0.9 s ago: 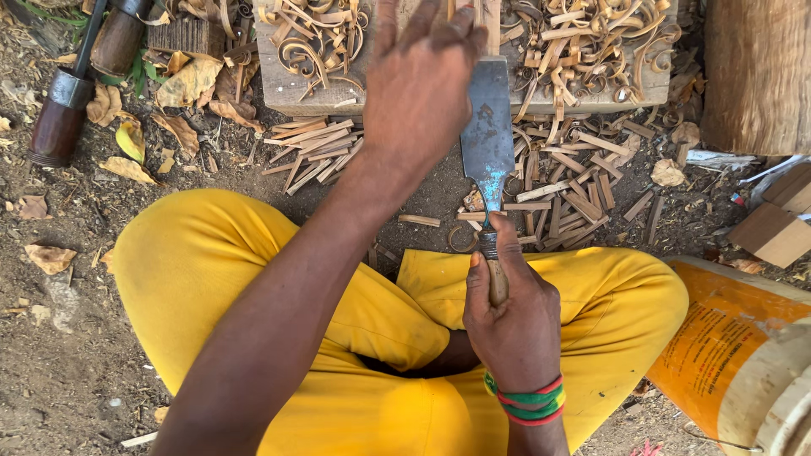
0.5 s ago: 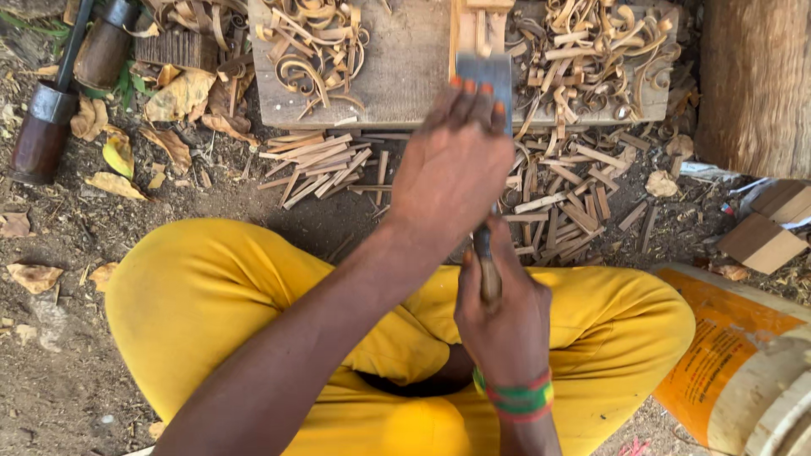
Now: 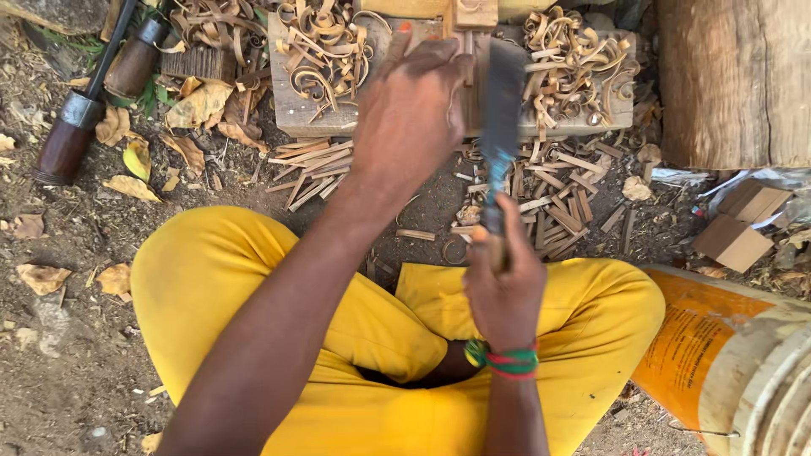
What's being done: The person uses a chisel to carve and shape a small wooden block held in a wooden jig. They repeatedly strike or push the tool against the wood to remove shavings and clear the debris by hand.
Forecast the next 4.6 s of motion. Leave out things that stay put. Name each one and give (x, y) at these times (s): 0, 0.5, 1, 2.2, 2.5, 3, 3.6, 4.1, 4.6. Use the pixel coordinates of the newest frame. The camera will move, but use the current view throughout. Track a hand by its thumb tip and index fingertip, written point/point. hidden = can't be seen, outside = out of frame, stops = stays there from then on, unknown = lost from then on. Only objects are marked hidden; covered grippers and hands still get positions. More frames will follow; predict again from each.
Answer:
wide flat chisel with wooden handle: (499, 162) (492, 189) (496, 187) (485, 191) (484, 187) (482, 175) (474, 143) (523, 190) (498, 194)
left hand: (440, 99)/(465, 67) (439, 96)/(462, 71) (451, 86)/(461, 66) (428, 91)/(461, 63) (429, 92)/(459, 62) (460, 127)/(469, 105) (453, 101)/(467, 76) (442, 82)/(454, 61) (446, 89)/(457, 67)
right hand: (474, 231)/(493, 192) (477, 254)/(493, 224) (477, 253)/(496, 217) (476, 261)/(491, 223) (475, 256)/(490, 219) (471, 246)/(484, 204) (460, 205)/(475, 161) (502, 257)/(520, 223) (483, 260)/(501, 226)

